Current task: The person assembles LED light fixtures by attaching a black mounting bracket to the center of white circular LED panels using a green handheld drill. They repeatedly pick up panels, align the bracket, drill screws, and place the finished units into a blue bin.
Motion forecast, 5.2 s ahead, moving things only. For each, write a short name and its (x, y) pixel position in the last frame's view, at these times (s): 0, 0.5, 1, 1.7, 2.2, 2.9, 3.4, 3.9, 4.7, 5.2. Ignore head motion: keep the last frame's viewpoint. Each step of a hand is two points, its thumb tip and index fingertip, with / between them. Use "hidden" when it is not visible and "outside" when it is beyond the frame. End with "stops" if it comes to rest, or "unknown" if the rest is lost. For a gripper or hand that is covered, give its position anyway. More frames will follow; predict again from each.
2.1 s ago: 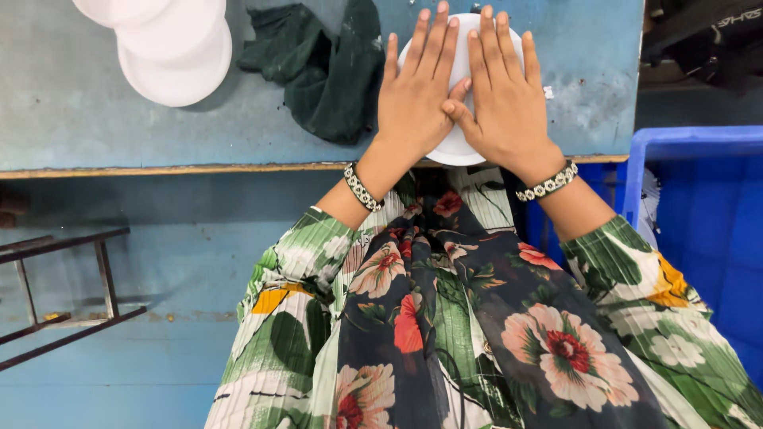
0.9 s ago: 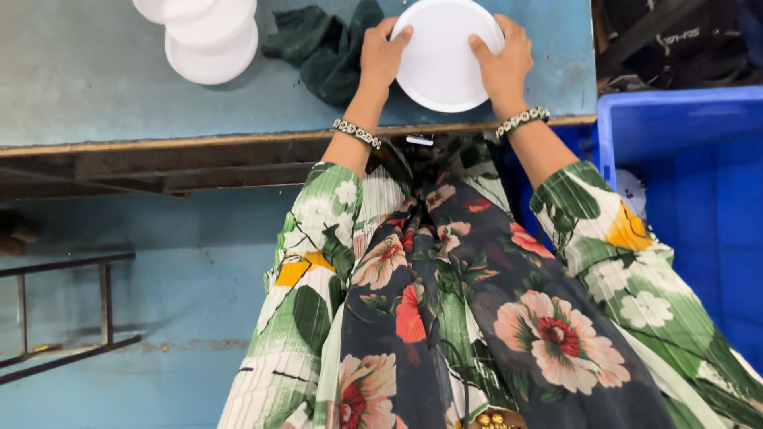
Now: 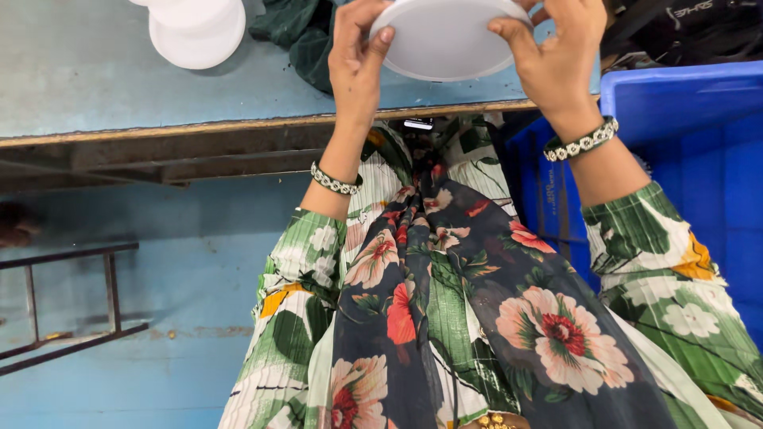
white round LED fixture with cover and black clips: (451, 36) (454, 46) (460, 66) (457, 94) (457, 96) (454, 101) (451, 96) (448, 91) (441, 101) (447, 104)
left hand: (389, 37)/(389, 16) (444, 57)/(425, 1) (470, 86)/(475, 22) (462, 119)/(467, 66) (470, 123)/(464, 42) (456, 123)/(454, 37) (458, 121)/(451, 32) (453, 118)/(447, 27) (467, 114)/(460, 23) (469, 101)/(465, 18)
right hand: (493, 29)/(513, 16) (484, 48)/(496, 35) (469, 88)/(498, 49) (467, 76)/(492, 78) (471, 52)/(481, 46) (488, 13)/(489, 2) outside outside (463, 113)/(458, 98) (467, 105)/(458, 95)

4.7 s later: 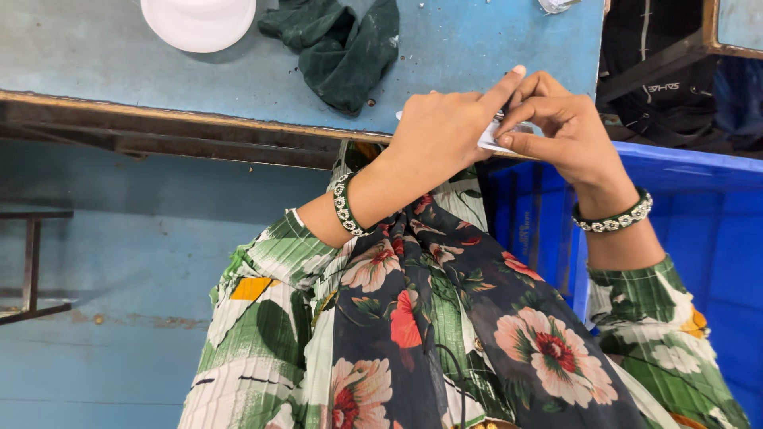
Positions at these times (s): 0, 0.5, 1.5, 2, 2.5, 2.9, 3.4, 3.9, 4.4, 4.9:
white round LED fixture with cover and black clips: (483, 131) (485, 135) (498, 121) (498, 121) (497, 123) (494, 122) (492, 120) (499, 120) (495, 118) (495, 106)
green electric screwdriver: outside outside outside outside (658, 31) (713, 65) (695, 88) (688, 83) (692, 75) (707, 56)
left hand: (498, 148)/(519, 66) (501, 137)/(521, 63) (495, 139)/(521, 54) (494, 141)/(527, 52) (490, 141)/(527, 54) (488, 140)/(519, 54) (491, 138)/(521, 50) (496, 140)/(526, 51) (494, 136)/(526, 46) (497, 127)/(528, 33)
right hand: (502, 147)/(502, 132) (505, 141)/(500, 130) (513, 123)/(521, 106) unknown

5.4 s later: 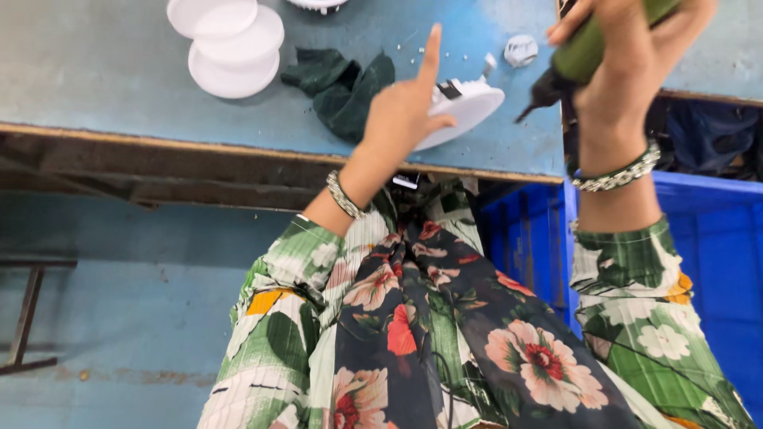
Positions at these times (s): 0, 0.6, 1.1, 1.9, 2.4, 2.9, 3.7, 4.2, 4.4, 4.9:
white round LED fixture with cover and black clips: (455, 112) (453, 105) (444, 128) (443, 132) (450, 140) (443, 154) (448, 154) (449, 158) stops
green electric screwdriver: (593, 45) hidden hidden (607, 58) stops
left hand: (457, 124)/(445, 42) (414, 124)/(402, 98) (433, 125)/(406, 70) (439, 152)/(445, 108) (450, 159)/(451, 104) (438, 174)/(448, 99) (442, 172)/(453, 105) stops
right hand: outside (484, 154)/(493, 125) (459, 141)/(480, 110) (442, 148)/(456, 116) (459, 109)/(473, 125) (448, 116)/(453, 126) (471, 72)/(466, 59) (499, 69)/(501, 65) (553, 80)/(554, 76) (473, 157)/(473, 152)

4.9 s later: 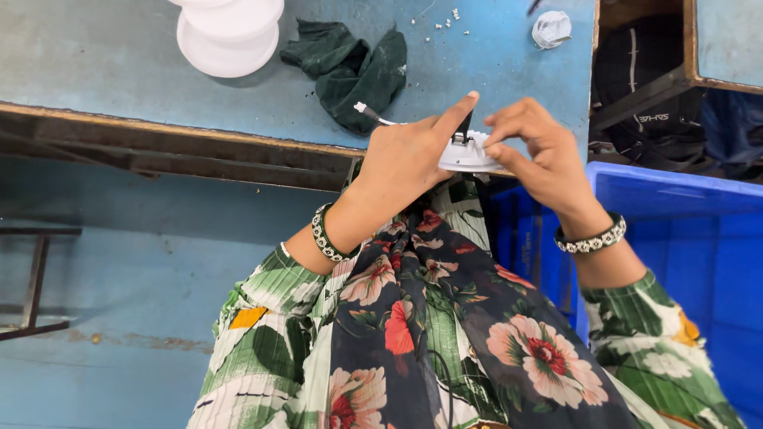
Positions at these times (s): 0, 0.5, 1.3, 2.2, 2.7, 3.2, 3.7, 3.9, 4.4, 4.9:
white round LED fixture with cover and black clips: (463, 153) (456, 150) (449, 131) (456, 135) (457, 137) (456, 136) (458, 138) (456, 141) (451, 134) (449, 146)
green electric screwdriver: (535, 5) (535, 5) (535, 5) (650, 99) (641, 99) (633, 98) (625, 98) (620, 101) (622, 101) (685, 78)
left hand: (459, 164)/(472, 90) (455, 162)/(469, 87) (451, 153)/(453, 66) (455, 154)/(463, 70) (455, 155)/(468, 71) (456, 153)/(468, 69) (457, 156)/(470, 69) (457, 159)/(471, 73) (459, 153)/(468, 64) (445, 171)/(462, 95)
right hand: (491, 150)/(492, 145) (465, 161)/(463, 151) (481, 138)/(480, 118) (601, 92)/(614, 75) (587, 97)/(602, 81) (572, 98)/(587, 81) (566, 102)/(585, 82) (563, 107)/(581, 88) (538, 98)/(557, 87) (653, 72)/(664, 40)

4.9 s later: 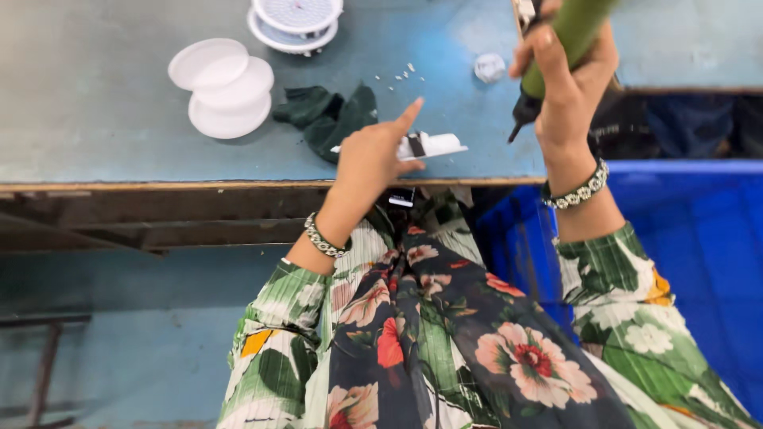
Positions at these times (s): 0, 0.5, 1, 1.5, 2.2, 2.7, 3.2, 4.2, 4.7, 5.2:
white round LED fixture with cover and black clips: (417, 147) (449, 210) (593, 246) (512, 319) hidden hidden hidden hidden hidden hidden
green electric screwdriver: (566, 42) (530, 35) stops
white round housing with exposed LED board: (297, 8) (297, 8) (297, 8) (297, 8) (297, 8) (297, 8) outside (413, 120) (424, 118) (424, 118)
white round diffuser cover: (209, 64) (209, 64) (209, 64) (209, 64) (209, 64) (209, 64) (209, 64) (209, 64) (184, 57) (124, 40)
left hand: (420, 170)/(417, 103) (442, 188)/(433, 157) (414, 183)/(414, 161) (354, 176)/(347, 159) (310, 113)/(304, 102) (331, 53)/(316, 20) (308, 39)/(302, 29) (428, 172)/(425, 150) (208, 91)/(192, 72) (146, 69)/(130, 68)
right hand: (541, 43)/(547, 22) (470, 244)/(475, 211) (624, 268)/(607, 266) (530, 316)/(534, 316) (611, 169)/(590, 193) (493, 134)/(500, 139) (492, 137)/(499, 142) (486, 139)/(494, 144) (492, 140)/(498, 145) (495, 141)/(501, 147)

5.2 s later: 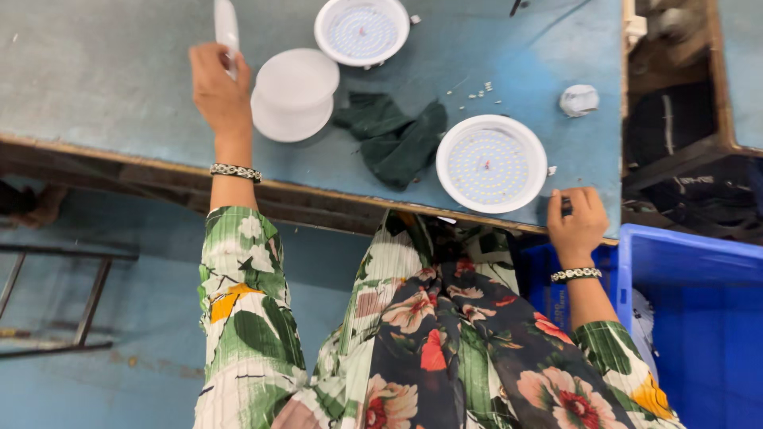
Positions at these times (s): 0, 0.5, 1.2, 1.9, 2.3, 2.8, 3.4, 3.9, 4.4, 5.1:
white round diffuser cover: (227, 33) (195, 171) (181, 161) (431, 178) (486, 179) (484, 193) (476, 203) (490, 214) (486, 213) (488, 199)
left hand: (238, 60)/(225, 57) (173, 195)/(184, 194) (199, 192)/(212, 185) (380, 184)/(388, 180) (435, 196)/(429, 158) (441, 223)/(426, 170) (433, 210)/(421, 182) (441, 228)/(436, 188) (456, 244)/(448, 187) (448, 214)/(436, 173)
right hand: (555, 192)/(561, 199) (554, 188)/(559, 196) (549, 180)/(554, 186) (520, 207)/(518, 183) (534, 210)/(549, 177) (536, 224)/(541, 186) (532, 223)/(530, 197) (559, 212)/(537, 193) (539, 240)/(523, 187) (549, 211)/(541, 181)

